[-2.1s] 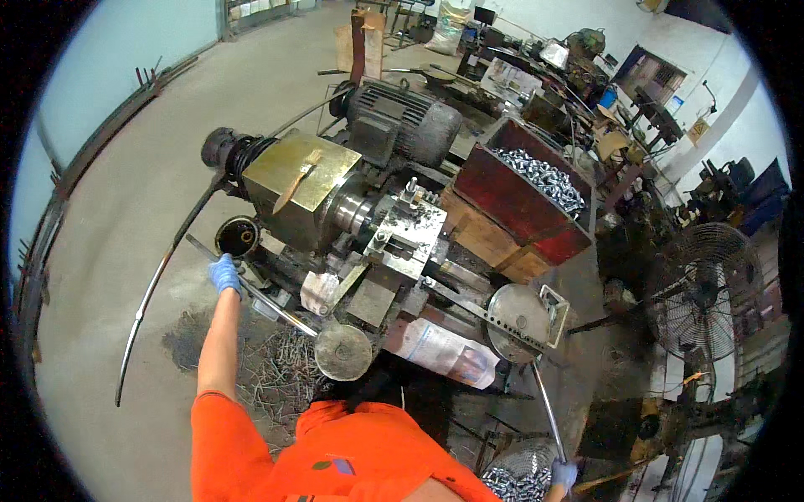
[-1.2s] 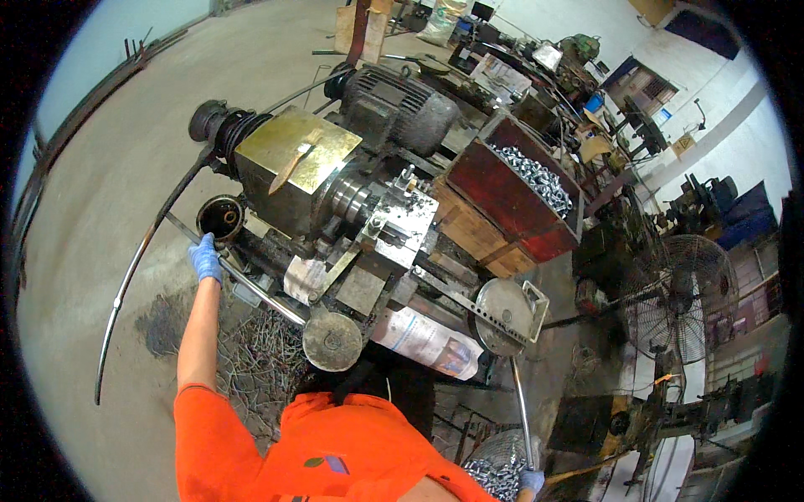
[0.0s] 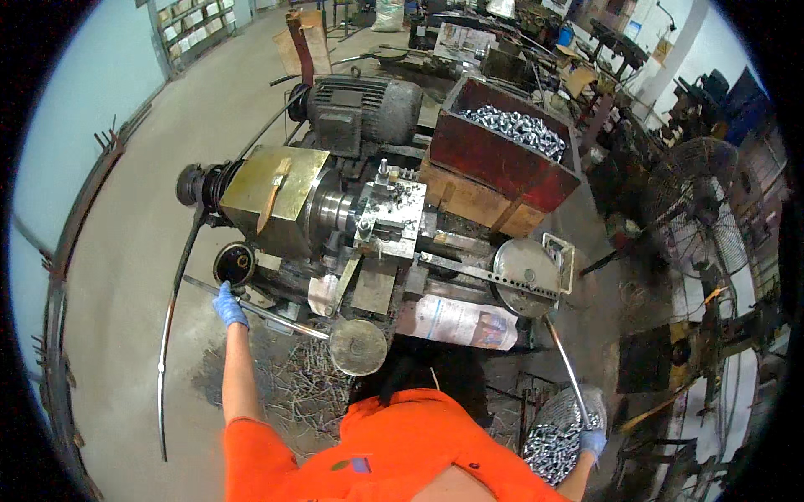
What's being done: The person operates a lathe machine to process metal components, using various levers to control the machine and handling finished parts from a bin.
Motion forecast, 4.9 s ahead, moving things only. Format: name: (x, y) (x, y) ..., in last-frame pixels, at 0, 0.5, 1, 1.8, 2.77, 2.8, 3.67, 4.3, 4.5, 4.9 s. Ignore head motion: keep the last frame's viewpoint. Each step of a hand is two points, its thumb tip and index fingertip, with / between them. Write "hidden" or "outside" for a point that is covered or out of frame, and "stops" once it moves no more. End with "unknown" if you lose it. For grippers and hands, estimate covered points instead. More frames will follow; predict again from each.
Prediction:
steel lever with large disc hub: (569, 369) (565, 374) (560, 375) (560, 376) (562, 367) (566, 364) (593, 289) stops
lathe carriage with steel tool block: (392, 215) (405, 213) (411, 211) (408, 213) (420, 208) (420, 208) (377, 215) stops
left hand: (226, 279)/(230, 284) (220, 284)/(227, 285) (219, 284)/(227, 285) (220, 283)/(227, 285) (218, 286)/(226, 288) (218, 287)/(225, 289) (243, 303)/(247, 307) (271, 320)/(266, 317) (275, 316)/(270, 317) (278, 327)/(272, 325)
right hand: (584, 431)/(593, 434) (582, 434)/(592, 436) (577, 437)/(588, 439) (577, 438)/(583, 442) (563, 373)/(581, 367) (565, 367)/(582, 362) (438, 272)/(441, 254) (496, 413)/(506, 409) (499, 406)/(511, 404) (553, 347)/(561, 348)

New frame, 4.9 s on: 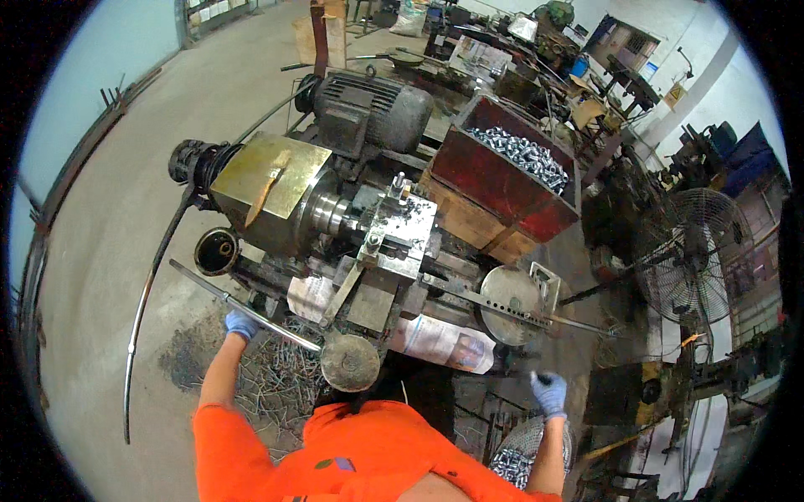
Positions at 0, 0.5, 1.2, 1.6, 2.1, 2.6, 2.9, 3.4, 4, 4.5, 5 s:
wooden-handled brush: (268, 187) (268, 187) (268, 187) (268, 187) (268, 187) (268, 187) (273, 196) (342, 249) (260, 177) (265, 181) (270, 184)
long bent steel lever: (141, 307) (144, 300) (137, 309) (144, 306) (173, 315) (167, 326) stops
left hand: (258, 320)/(252, 317) (143, 300)/(141, 293) (124, 312)/(127, 316) (131, 302)/(137, 318) (181, 331)/(169, 337) (228, 245)/(207, 220) (286, 214)/(275, 190) (346, 256)/(345, 244) (252, 206)/(247, 187) (274, 291)/(268, 287) (301, 301)/(299, 291)
right hand: (532, 374)/(540, 376) (370, 306)/(389, 286) (349, 442)/(369, 420) (336, 241)/(362, 220) (335, 242)/(355, 231) (493, 169)/(513, 148) (462, 323)/(470, 309) (482, 358)/(487, 349) (529, 371)/(536, 371) (521, 442)/(530, 448) (513, 448)/(522, 452)

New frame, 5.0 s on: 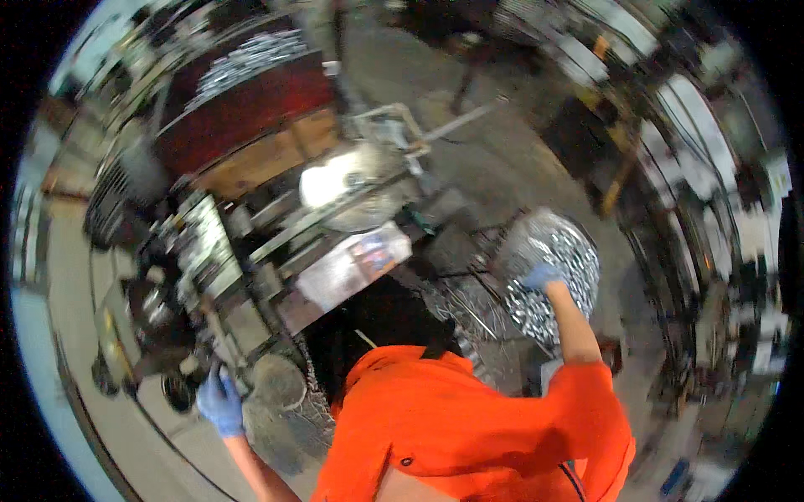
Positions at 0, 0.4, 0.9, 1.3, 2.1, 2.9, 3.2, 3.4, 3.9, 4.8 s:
long bent steel lever: (202, 477) (202, 477) (202, 477) (202, 477) (202, 477) (202, 477) (206, 481) (207, 490) (189, 491) outside
small metal component: hidden hidden hidden (467, 244) (284, 290) (201, 260) (201, 258) (198, 260) (204, 256) (200, 267)
left hand: (223, 372)/(217, 367) (442, 456)/(428, 432) outside (324, 338)/(325, 315) (266, 320)/(270, 324) (203, 484)/(203, 485) (217, 484)/(221, 483) (223, 487)/(227, 486) (216, 495)/(216, 496) (243, 393)/(240, 394)
right hand: (522, 281)/(534, 275) (534, 280)/(546, 269) (542, 269)/(551, 264) (457, 257)/(461, 249) (281, 358)/(264, 341) (191, 312)/(196, 280) (188, 313)/(193, 283) (189, 314)/(193, 285) (186, 320)/(193, 285) (395, 193)/(407, 183)

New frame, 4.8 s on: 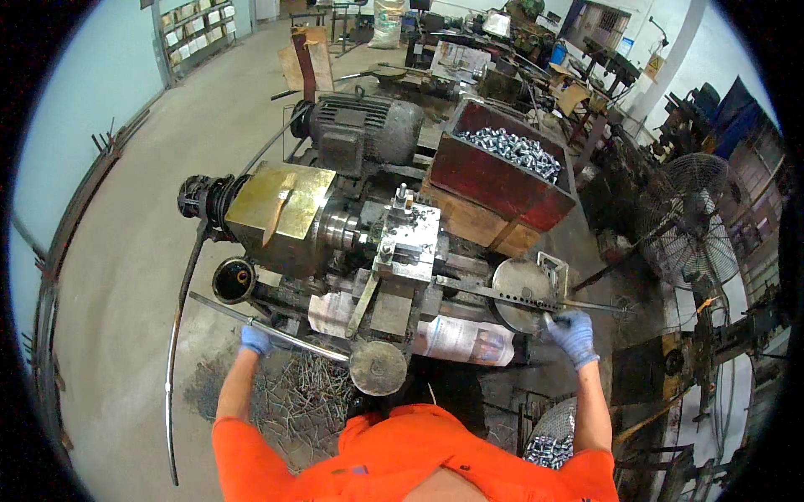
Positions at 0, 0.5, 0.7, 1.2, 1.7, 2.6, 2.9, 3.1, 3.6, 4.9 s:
steel lever with small disc hub: (274, 333) (274, 333) (280, 331) (274, 332) (271, 329) (257, 331) (257, 331) (257, 331) (257, 331) (272, 332)
steel lever with large disc hub: (594, 305) (591, 310) (584, 308) (580, 371) (573, 379) (573, 381) (576, 388) (566, 358) (571, 368) (566, 387)
left hand: (272, 335)/(267, 332) (240, 321)/(236, 318) (216, 300)/(217, 297) (256, 288)/(250, 286) (253, 285)/(248, 283) (300, 296)/(298, 286) (486, 374)/(520, 344) (581, 478)/(572, 456) outside/(553, 477) (271, 293)/(266, 293)
right hand: (548, 318)/(557, 319) (588, 320)/(602, 304) (583, 316)/(598, 303) (598, 416)/(607, 418) (589, 431)/(599, 435) (589, 436)/(596, 441) (588, 432)/(597, 441) (585, 433)/(595, 442) (585, 434)/(595, 441) (581, 442)/(589, 446)

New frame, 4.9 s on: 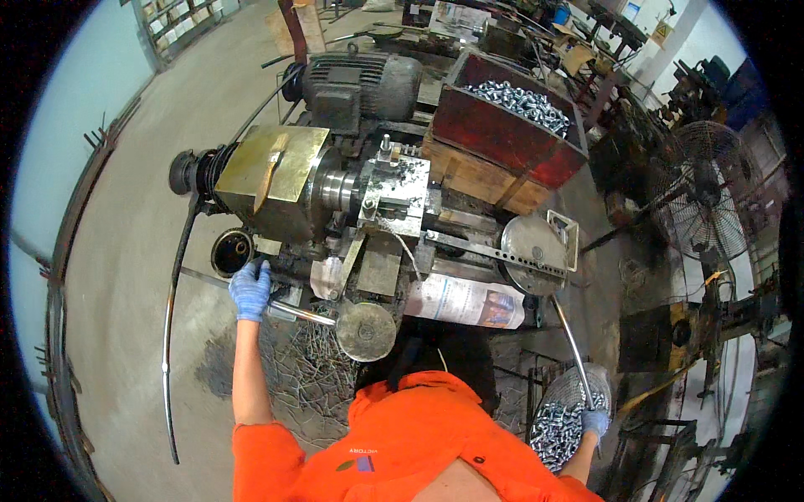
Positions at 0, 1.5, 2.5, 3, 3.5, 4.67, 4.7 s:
steel lever with large disc hub: (574, 351) (571, 356) (614, 271) (607, 271) stops
left hand: (266, 263)/(261, 263) (265, 262)/(258, 264) (243, 274)/(249, 275) (270, 303)/(270, 289) (273, 298)/(270, 295) (268, 349)/(267, 347) (268, 350)/(268, 349)
right hand: (588, 410)/(596, 414) (580, 415)/(590, 419) (581, 278)/(602, 267) (504, 348)/(513, 344) (394, 330)/(399, 323) (390, 324)/(393, 319) (390, 324)/(393, 319)

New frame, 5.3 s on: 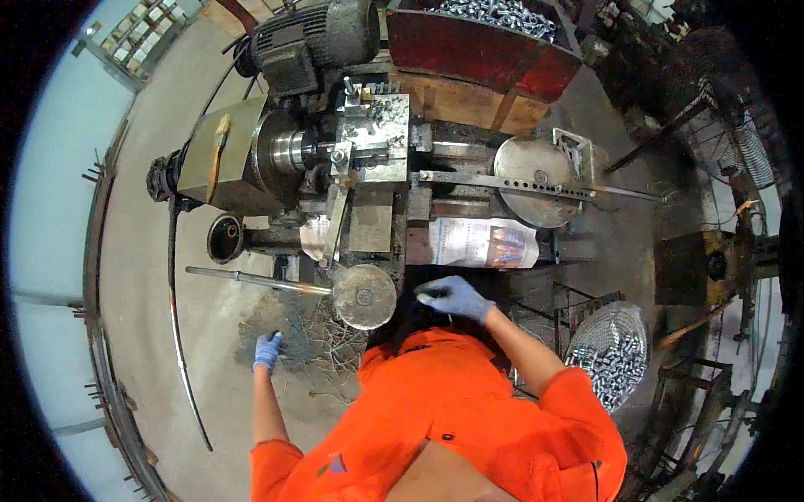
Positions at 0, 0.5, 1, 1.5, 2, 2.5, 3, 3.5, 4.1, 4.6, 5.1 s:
wooden-handled brush: (217, 156) (217, 156) (217, 156) (217, 156) (217, 156) (217, 157) (314, 171) (225, 157) hidden hidden (227, 148)
long bent steel lever: (175, 324) (176, 319) (200, 327) (187, 315) (191, 326) stops
small metal component: hidden hidden hidden hidden hidden hidden hidden hidden hidden (601, 342) (494, 256)
left hand: (279, 333)/(282, 333) (191, 300)/(193, 290) (201, 350)/(209, 359) (208, 315)/(199, 312) (213, 193)/(181, 180) (231, 172)/(214, 159) (317, 185)/(311, 174) (222, 180)/(218, 171) (176, 202)/(169, 185) (163, 237)/(157, 224) (397, 243)/(391, 228)
right hand: (421, 300)/(421, 294) (445, 199)/(447, 183) (311, 175)/(328, 150) (306, 167)/(330, 145) (466, 19)/outside (536, 217)/(545, 205) (540, 237)/(546, 231) (562, 256)/(571, 252) (616, 339)/(619, 351) (597, 338)/(610, 340) (485, 296)/(491, 270)

